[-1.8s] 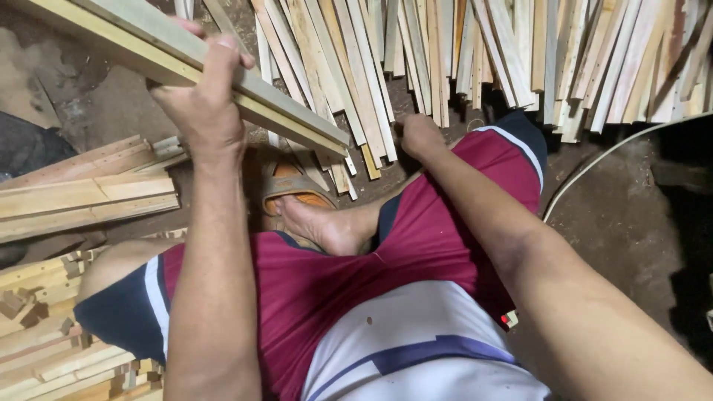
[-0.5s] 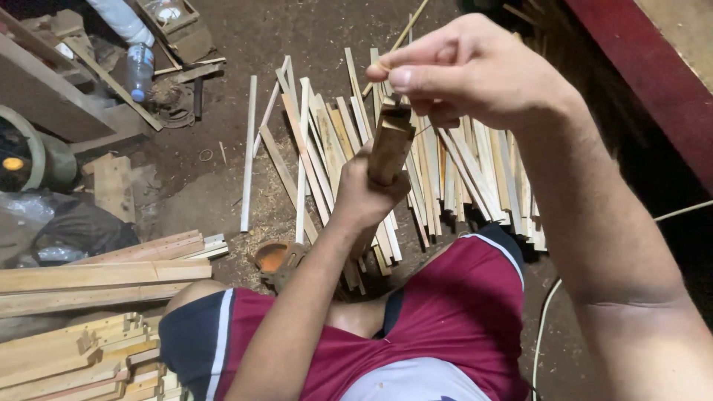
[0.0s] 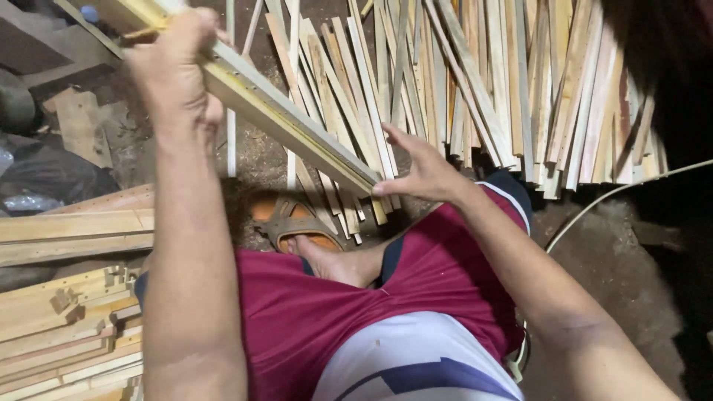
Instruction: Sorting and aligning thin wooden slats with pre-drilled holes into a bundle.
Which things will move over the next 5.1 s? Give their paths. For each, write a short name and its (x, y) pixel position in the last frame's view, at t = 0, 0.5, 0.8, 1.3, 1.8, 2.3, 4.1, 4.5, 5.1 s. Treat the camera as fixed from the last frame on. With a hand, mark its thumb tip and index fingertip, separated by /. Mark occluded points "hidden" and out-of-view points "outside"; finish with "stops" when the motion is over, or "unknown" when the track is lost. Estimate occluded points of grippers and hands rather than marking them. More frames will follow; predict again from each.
bundle of greenish-grey wooden slats: (239, 89) (237, 127) (285, 162) (307, 154) (333, 146) (341, 161) hidden hidden hidden
thin rubber band: (150, 16) (140, 104) (165, 176) hidden hidden hidden hidden hidden hidden
thin rubber band: hidden hidden hidden hidden (403, 184) (409, 129) hidden hidden hidden
left hand: (205, 22)/(196, 23) (347, 135)/(278, 45) (335, 159)/(343, 146) (336, 138)/(322, 113) (347, 164)/(348, 109) (363, 173)/(363, 155) unknown
right hand: (376, 197)/(382, 120) (413, 171)/(414, 160) (451, 96)/(427, 87) (414, 211)/(415, 207) (405, 182)/(412, 184) (420, 102)/(419, 116) (111, 349)/(120, 340) (349, 198)/(345, 190) (548, 169)/(566, 168)

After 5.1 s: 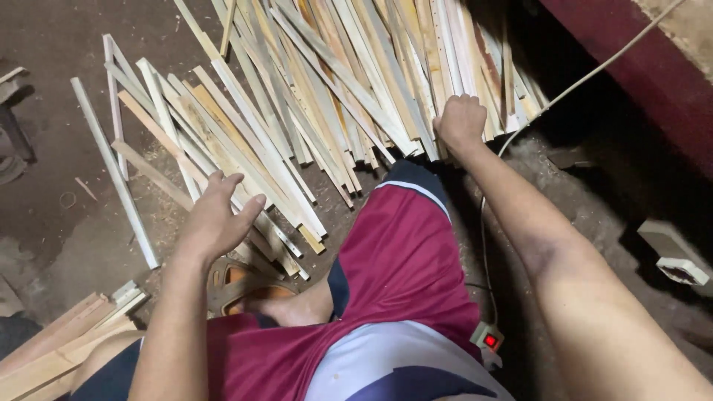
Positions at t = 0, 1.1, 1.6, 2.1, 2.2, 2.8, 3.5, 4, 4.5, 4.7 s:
bundle of pale drilled wooden slats: hidden (155, 165) (170, 168) (180, 172) (181, 175) (197, 170) (192, 164) (195, 168) (201, 174) (205, 173)
cream wooden slat: (348, 78) (348, 78) (348, 78) (348, 78) (348, 78) (348, 78) (348, 78) (353, 38) (362, 36) (355, 40)
left hand: (257, 200)/(238, 180) (174, 162)/(197, 177) (194, 169)/(200, 178) (204, 170)/(206, 177) (204, 170)/(206, 176) (207, 167)/(222, 176) (199, 165)/(211, 176) (201, 165)/(213, 176) stops
right hand: (438, 119)/(452, 113) (437, 107)/(446, 98) (422, 114)/(428, 111) (416, 108)/(428, 105) (418, 100)/(424, 104) (416, 109)/(414, 118) (422, 123)/(430, 114) (387, 119)/(395, 111) (406, 110)/(411, 115) (392, 106)/(391, 115)

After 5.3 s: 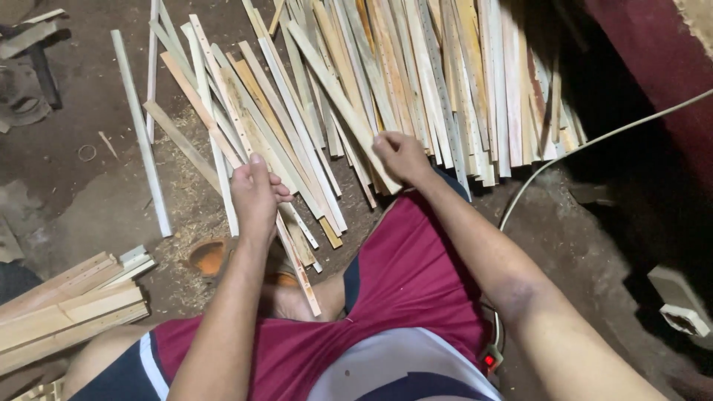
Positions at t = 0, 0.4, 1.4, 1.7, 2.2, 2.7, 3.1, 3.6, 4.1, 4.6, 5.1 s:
bundle of pale drilled wooden slats: (253, 164) (256, 162) (257, 168) (268, 171) (253, 185) (263, 178) (249, 177) (186, 159) (203, 152) (287, 180) (244, 147)
cream wooden slat: (343, 106) (330, 115) stops
left hand: (251, 156)/(262, 164) (251, 157)/(262, 166) (253, 161)/(261, 170) (263, 154)/(275, 165) (262, 164)/(259, 170) (275, 167)/(270, 172) (262, 164)/(252, 165) (239, 159)/(233, 165) (253, 162)/(251, 175) (333, 219)/(325, 221) (304, 196)/(293, 196)
right hand: (384, 138)/(383, 135) (451, 136)/(456, 130) (445, 137)/(456, 129) (374, 218)/(387, 209) (331, 228)/(323, 227) (312, 226)/(315, 195) (300, 249)/(301, 221) (376, 206)/(340, 208) (474, 157)/(477, 155) (500, 156)/(508, 156) (455, 157)/(457, 153)

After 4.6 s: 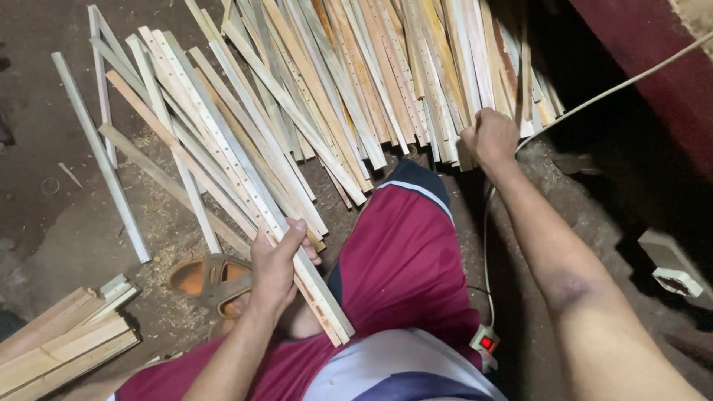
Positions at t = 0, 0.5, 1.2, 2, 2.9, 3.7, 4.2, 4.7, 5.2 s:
bundle of pale drilled wooden slats: (247, 189) (193, 163) (181, 170) (192, 175) (215, 184) (148, 190) (182, 201) (161, 181) (169, 187)
left hand: (302, 224)/(296, 226) (267, 204)/(256, 206) (249, 199)/(240, 201) (251, 198)/(240, 201) (245, 193)/(242, 195) (189, 182)/(189, 171) (201, 188)/(200, 171) (208, 181)/(200, 179) (203, 192)/(203, 176)
right hand: (471, 131)/(479, 130) (427, 138)/(428, 133) (378, 136)/(381, 133) (362, 153)/(374, 148) (306, 268)/(308, 275) (353, 124)/(357, 116) (369, 125)/(374, 128) (305, 220)/(304, 210) (403, 114)/(410, 111)

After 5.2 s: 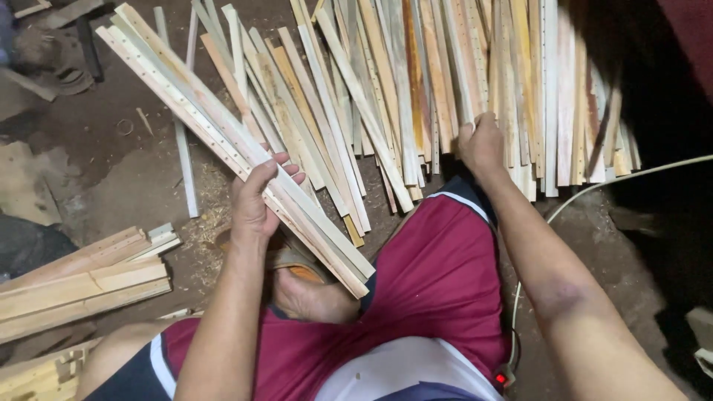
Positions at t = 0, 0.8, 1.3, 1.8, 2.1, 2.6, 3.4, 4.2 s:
bundle of pale drilled wooden slats: (239, 154) (222, 152) (185, 166) (176, 171) (111, 167) (197, 158) (224, 159) (274, 183)
left hand: (270, 165)/(270, 150) (230, 143)/(238, 129) (148, 136)/(171, 130) (113, 121)/(118, 113) (127, 141)/(107, 132) (254, 157)/(231, 160) (267, 150)/(241, 138) (312, 163)/(272, 112)
right hand: (469, 131)/(476, 129) (336, 267)/(325, 203) (346, 276)/(339, 248) (348, 262)/(337, 252) (439, 171)/(449, 178) (428, 161)/(434, 154) (436, 148)/(440, 149) (319, 131)/(320, 130)

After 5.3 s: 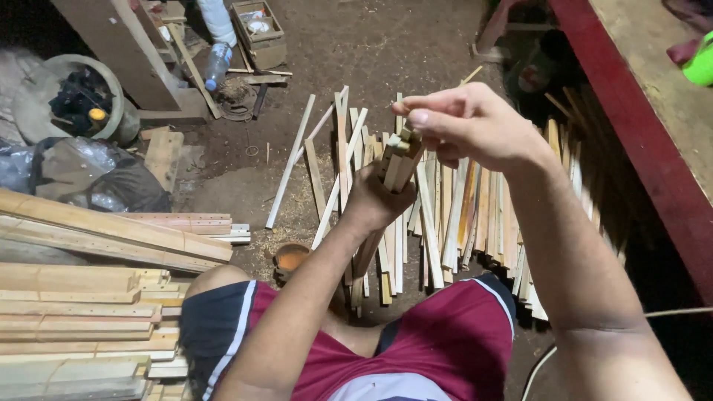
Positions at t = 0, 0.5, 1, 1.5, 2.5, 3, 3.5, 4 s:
bundle of pale drilled wooden slats: (381, 200) (333, 164) (318, 190) (374, 177) (432, 221) (429, 223) (409, 221) (295, 169)
thin rubber band: (403, 114) (275, 141) (193, 159) (240, 205) (352, 314) hidden hidden hidden
thin rubber band: hidden hidden hidden hidden (499, 234) (445, 220) (482, 174) (267, 105)
left hand: (411, 187)/(407, 184) (347, 146)/(334, 125) (386, 221)/(392, 188) (378, 203)/(369, 183) (429, 241)/(425, 197) (434, 256)/(429, 236) (409, 239)/(418, 208) (298, 116)/(302, 123)
right hand: (414, 122)/(394, 117) (380, 245)/(397, 193) (420, 240)/(418, 221) (497, 280)/(497, 289) (495, 226)/(496, 223) (467, 200)/(456, 207) (495, 156)/(485, 151) (365, 276)/(360, 245)

